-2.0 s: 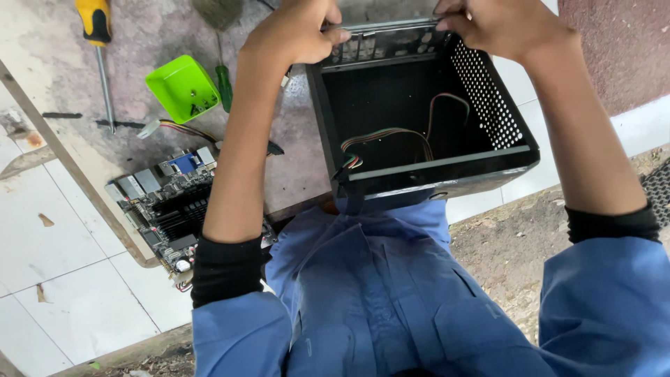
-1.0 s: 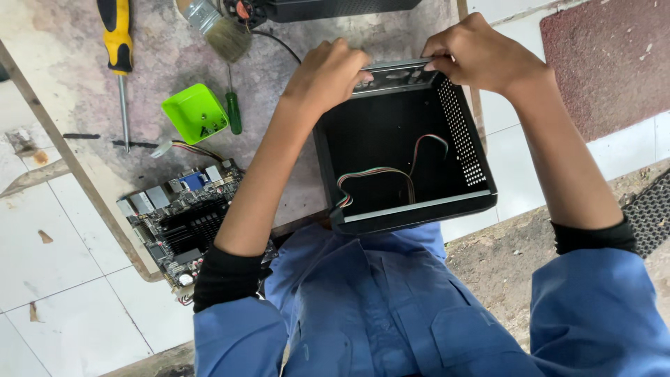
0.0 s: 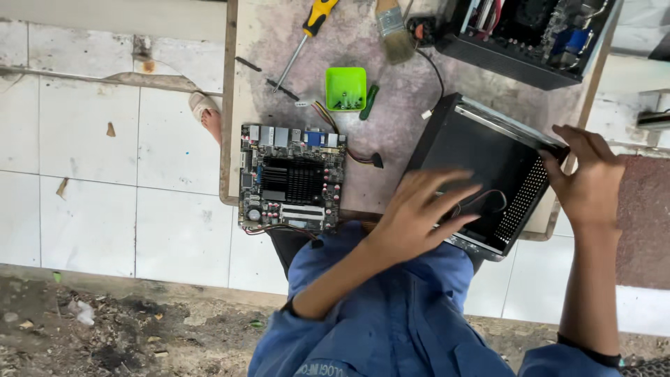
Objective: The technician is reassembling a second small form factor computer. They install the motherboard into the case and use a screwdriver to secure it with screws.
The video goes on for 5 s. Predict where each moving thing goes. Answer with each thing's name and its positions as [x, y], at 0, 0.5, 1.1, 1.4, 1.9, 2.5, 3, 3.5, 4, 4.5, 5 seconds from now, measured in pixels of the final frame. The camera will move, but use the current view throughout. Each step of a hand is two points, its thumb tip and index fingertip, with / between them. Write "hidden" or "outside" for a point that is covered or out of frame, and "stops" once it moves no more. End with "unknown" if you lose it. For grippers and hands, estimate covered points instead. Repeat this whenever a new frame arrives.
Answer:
motherboard with black heatsink: [291, 178] [291, 178] [291, 178] [291, 178] [276, 189] [381, 209] [531, 152] [528, 158] [491, 166] [480, 171] [477, 169]
multicolored front panel wire bundle: [484, 197] [451, 181] [441, 233] [437, 238] [430, 244] [440, 237] [450, 230] [454, 228] [456, 229] [450, 232] [457, 227]
left hand: [471, 212]/[472, 184] [415, 256]/[419, 237] [455, 242]/[455, 246] [447, 243]/[445, 254] [444, 246]/[441, 256] [424, 269]/[435, 249] [447, 241]/[439, 260] [450, 240]/[443, 257] [450, 242]/[447, 256] [442, 245]/[440, 257] [449, 242]/[444, 252]
right hand: [547, 150]/[554, 130] [461, 204]/[464, 198] [399, 281]/[388, 276] [308, 163]/[294, 145] [294, 171]/[293, 149] [437, 206]/[463, 172] [609, 156]/[636, 138] [600, 168]/[630, 145] [546, 151]/[564, 132] [530, 147]/[544, 129] [521, 144]/[536, 124]

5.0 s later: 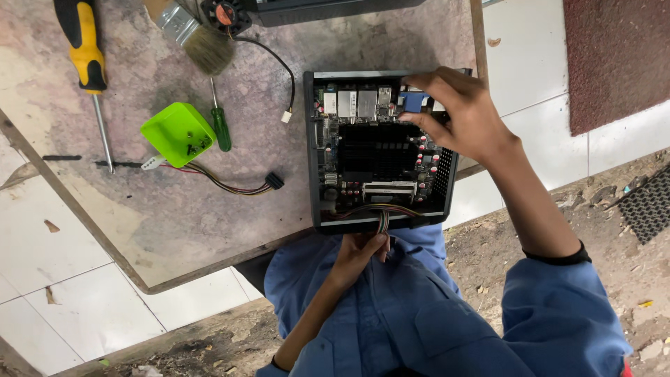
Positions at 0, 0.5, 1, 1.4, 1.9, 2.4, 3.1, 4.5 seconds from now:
motherboard with black heatsink: [379, 149] [377, 148] [379, 148] [379, 148] [378, 150] [376, 149] [377, 153] [369, 158]
multicolored front panel wire bundle: [383, 223] [384, 223] [386, 223] [372, 241] stops
left hand: [385, 235]/[386, 246] [386, 235]/[387, 246] [386, 235]/[391, 247] [292, 231]/[294, 220] [354, 82]/[362, 72] [345, 88]/[352, 88] [327, 83]/[350, 78] [330, 121]/[347, 77]
right hand: [402, 116]/[409, 85] [405, 109]/[406, 80] [417, 108]/[417, 72] [468, 98]/[453, 66] [458, 84]/[447, 72] [462, 81]/[451, 77] [433, 103]/[425, 100] [365, 116]/[390, 86]

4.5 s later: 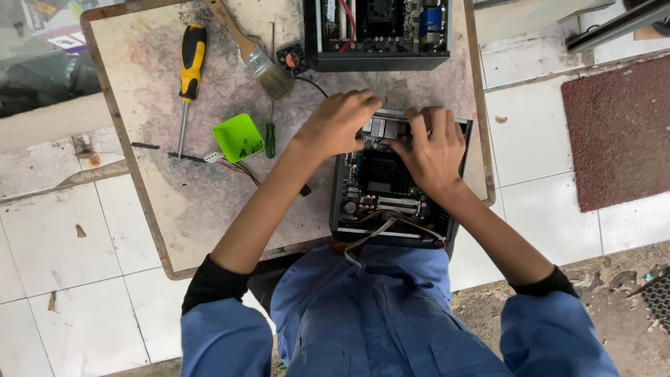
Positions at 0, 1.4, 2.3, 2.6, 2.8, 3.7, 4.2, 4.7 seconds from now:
small black computer case: [400, 180] [401, 177] [398, 181] [421, 165] [433, 161] [429, 180] [415, 137] [396, 185]
motherboard with black heatsink: [387, 173] [396, 168] [395, 170] [418, 172] [427, 173] [415, 141] [411, 130] [392, 179]
left hand: [359, 140]/[376, 107] [365, 132]/[371, 110] [363, 134]/[369, 116] [380, 127]/[395, 121] [384, 143]/[403, 140] [370, 228]/[303, 188] [355, 199]/[328, 164] [350, 243]/[323, 215]
right hand: [387, 138]/[409, 112] [441, 135]/[460, 118] [429, 135]/[446, 110] [474, 135]/[491, 128] [497, 138]/[508, 136] [493, 184]/[495, 189] [459, 99]/[486, 75] [431, 148]/[448, 129]

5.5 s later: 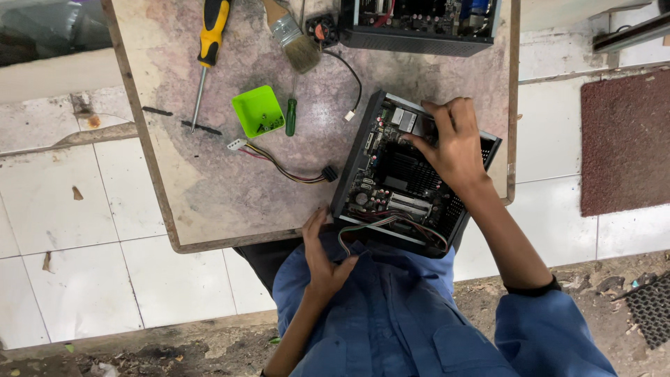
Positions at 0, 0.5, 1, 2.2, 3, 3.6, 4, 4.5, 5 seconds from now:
yellow and black screwdriver: [207, 61] [207, 61] [207, 61] [222, 115] [504, 189] [488, 153] [484, 153] [488, 151] [546, 161]
left hand: [355, 248]/[323, 214] [342, 222]/[334, 198] [286, 203]/[284, 193] [231, 151]/[239, 155] [343, 233]/[337, 218] [399, 186]/[392, 95] [401, 185]/[393, 93] [406, 192]/[400, 99] [398, 198]/[385, 105]
right hand: [408, 134]/[426, 107] [405, 132]/[424, 107] [408, 135]/[423, 106] [460, 128]/[476, 96] [453, 176]/[496, 170] [455, 146]/[485, 133] [458, 142]/[482, 134] [464, 141]/[480, 138] [616, 195]/[606, 201]

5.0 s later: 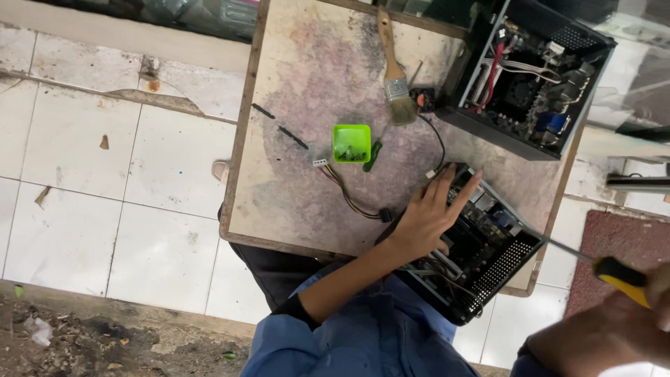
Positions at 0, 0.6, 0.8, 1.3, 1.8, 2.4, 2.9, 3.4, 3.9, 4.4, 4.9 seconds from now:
motherboard with black heatsink: [469, 239] [484, 218] [483, 220] [467, 243] [471, 234] stops
yellow and black screwdriver: [607, 270] [399, 147] [396, 149] [501, 183] [601, 288] [568, 313] [560, 316] [549, 316] [536, 320] [455, 307] [459, 309]
small screw: hidden hidden hidden [400, 162] [481, 227] [470, 256] [467, 256] [462, 253] [460, 246] [413, 228] [450, 248]
left hand: [444, 256]/[478, 178] [452, 249]/[450, 199] [454, 252]/[450, 202] [451, 254]/[476, 181] [452, 221]/[457, 203] [455, 251]/[461, 251] [455, 249]/[462, 243] [445, 246]/[454, 239] [441, 243]/[448, 235] [408, 225]/[412, 215] [474, 254]/[466, 237]
right hand: outside/[661, 321] [378, 126]/[385, 150] [378, 126]/[385, 149] [574, 175]/[569, 192] outside outside/[665, 348] [668, 364]/[657, 362] [645, 365]/[630, 365] outside [451, 337]/[475, 327] [446, 320]/[458, 298]

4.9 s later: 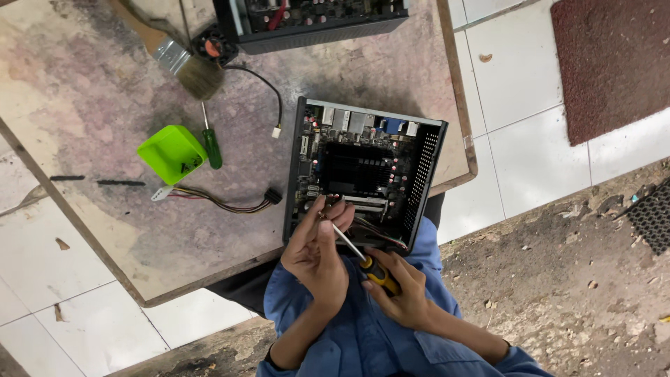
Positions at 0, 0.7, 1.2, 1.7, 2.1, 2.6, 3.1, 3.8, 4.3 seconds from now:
small black computer case: [364, 176] [363, 182] [358, 181] [361, 182] [361, 179] [361, 181] [348, 181] [345, 181] [347, 175]
yellow and black screwdriver: [370, 266] [428, 246] [458, 220] [462, 223] [456, 230] [436, 220] [432, 216] [432, 217] [436, 213]
small screw: [322, 215] [431, 200] [486, 155] [481, 150] [471, 159] [458, 152] [446, 149] [441, 157] [455, 149]
left hand: [327, 224]/[323, 200] [394, 207]/[354, 132] [347, 197]/[396, 105] [347, 190]/[385, 110] [348, 188]/[386, 109] [348, 186]/[384, 107] [354, 191]/[386, 122] [358, 193]/[366, 153] [361, 187]/[375, 147]
right hand: [366, 281]/[370, 251] [420, 263]/[429, 236] [451, 233]/[459, 210] [453, 235]/[462, 213] [448, 241]/[455, 221] [405, 230]/[430, 220] [406, 228]/[431, 219] [411, 227]/[433, 216] [410, 223]/[436, 212]

